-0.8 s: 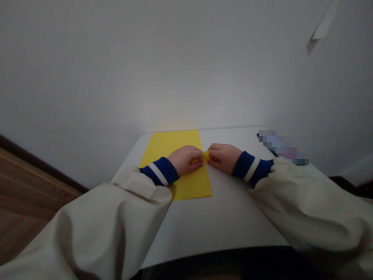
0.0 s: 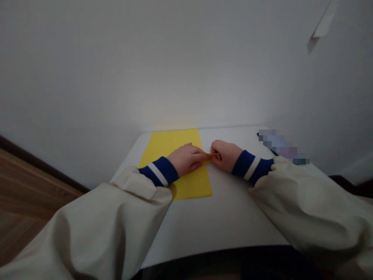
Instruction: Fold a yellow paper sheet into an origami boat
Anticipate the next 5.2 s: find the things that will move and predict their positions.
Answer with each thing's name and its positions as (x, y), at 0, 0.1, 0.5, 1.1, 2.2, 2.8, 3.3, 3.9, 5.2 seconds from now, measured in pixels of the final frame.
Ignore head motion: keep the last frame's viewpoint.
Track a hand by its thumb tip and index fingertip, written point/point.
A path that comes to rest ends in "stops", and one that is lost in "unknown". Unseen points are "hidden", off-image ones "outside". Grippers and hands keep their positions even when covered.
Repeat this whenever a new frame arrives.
left hand: (202, 163)/(210, 160) (203, 163)/(211, 160) (202, 162)/(208, 159) (202, 164)/(209, 165) (202, 167)/(209, 165) (199, 160)/(204, 153) (199, 156)/(202, 152) (199, 160)/(202, 161) (206, 176)/(209, 161)
right hand: (214, 157)/(214, 156) (214, 156)/(214, 156) (215, 159)/(214, 158) (214, 159)/(213, 159) (214, 161)/(211, 164) (209, 160)/(217, 161) (207, 160)/(210, 157) (210, 165)/(208, 168) (205, 171)/(210, 162)

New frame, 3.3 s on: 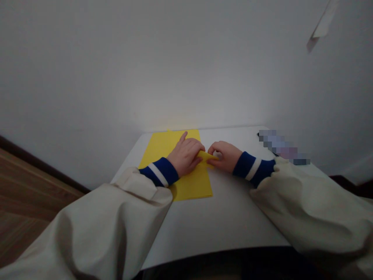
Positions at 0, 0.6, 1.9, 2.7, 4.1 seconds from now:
left hand: (200, 157)/(203, 153) (200, 161)/(203, 162) (207, 177)/(210, 162) (203, 177)/(208, 165) (202, 148)/(197, 136)
right hand: (208, 161)/(211, 157) (211, 166)/(209, 168) (206, 172)/(211, 163) (209, 170)/(214, 162) (214, 145)/(215, 140)

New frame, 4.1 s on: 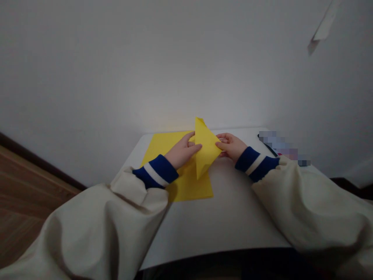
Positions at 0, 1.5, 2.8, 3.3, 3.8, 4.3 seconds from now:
folded yellow origami paper: (206, 149) (212, 148) (209, 154) (208, 158) stops
left hand: (203, 146)/(198, 134) (214, 152)/(202, 131) (196, 152)/(209, 143) (192, 159)/(204, 148) (198, 167)/(203, 150) (207, 171)/(206, 150)
right hand: (215, 143)/(216, 138) (214, 146)/(207, 133) (221, 145)/(220, 142) (222, 155)/(216, 155) (224, 159)/(213, 157) (217, 153)/(215, 150)

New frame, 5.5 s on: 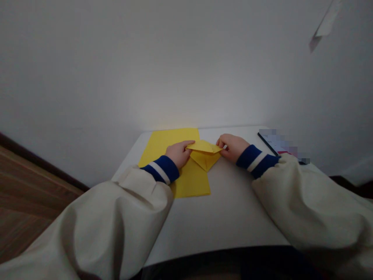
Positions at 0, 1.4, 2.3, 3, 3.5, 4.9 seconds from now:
folded yellow origami paper: (206, 155) (207, 159) (206, 157) (207, 157) (208, 161) (212, 161)
left hand: (191, 147)/(193, 142) (206, 162)/(203, 146) (201, 156)/(199, 143) (200, 156)/(195, 147) (201, 158)/(201, 148) (212, 168)/(206, 151)
right hand: (222, 150)/(222, 149) (213, 159)/(211, 153) (220, 152)/(225, 154) (221, 151)/(225, 153) (218, 158)/(208, 151) (220, 158)/(210, 147)

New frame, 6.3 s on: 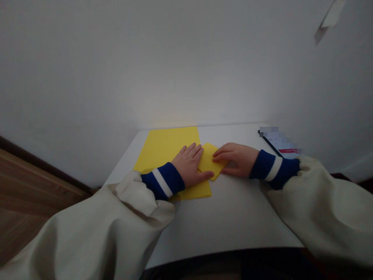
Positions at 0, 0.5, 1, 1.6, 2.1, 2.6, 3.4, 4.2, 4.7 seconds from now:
folded yellow origami paper: (212, 161) (213, 159) (214, 161) (212, 164) (211, 164) (212, 164) (221, 162) (220, 161) (215, 156)
left hand: (213, 173)/(203, 150) (211, 172)/(211, 160) (202, 154)/(198, 159) (200, 155)/(195, 161) (200, 155)/(194, 161) (201, 155)/(193, 162) (201, 159)/(198, 161) (199, 155)/(195, 157) (207, 153)/(204, 142)
right hand: (222, 171)/(214, 163) (224, 163)/(223, 165) (228, 156)/(228, 159) (225, 156)/(225, 157) (228, 160)/(234, 164) (229, 163)/(235, 167) (221, 157)/(222, 158) (221, 152)/(223, 153) (219, 149)/(225, 148)

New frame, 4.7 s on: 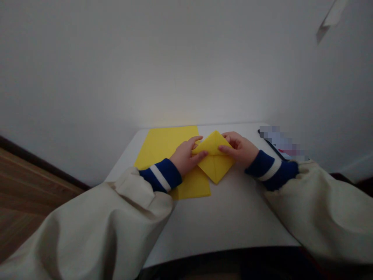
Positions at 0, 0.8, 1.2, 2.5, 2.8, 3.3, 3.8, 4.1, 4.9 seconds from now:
folded yellow origami paper: (214, 156) (218, 160) (218, 161) (215, 163) (211, 161) (211, 166) stops
left hand: (207, 153)/(204, 142) (212, 158)/(207, 157) (211, 157)/(206, 157) (210, 153)/(210, 152) (203, 151)/(207, 135) (201, 153)/(204, 148) stops
right hand: (219, 148)/(225, 147) (218, 143)/(226, 143) (218, 144)/(224, 140) (214, 147)/(217, 148) (215, 148)/(216, 147) (215, 151)/(217, 152) (215, 152)/(217, 153) (213, 156)/(211, 155) (219, 163)/(217, 167)

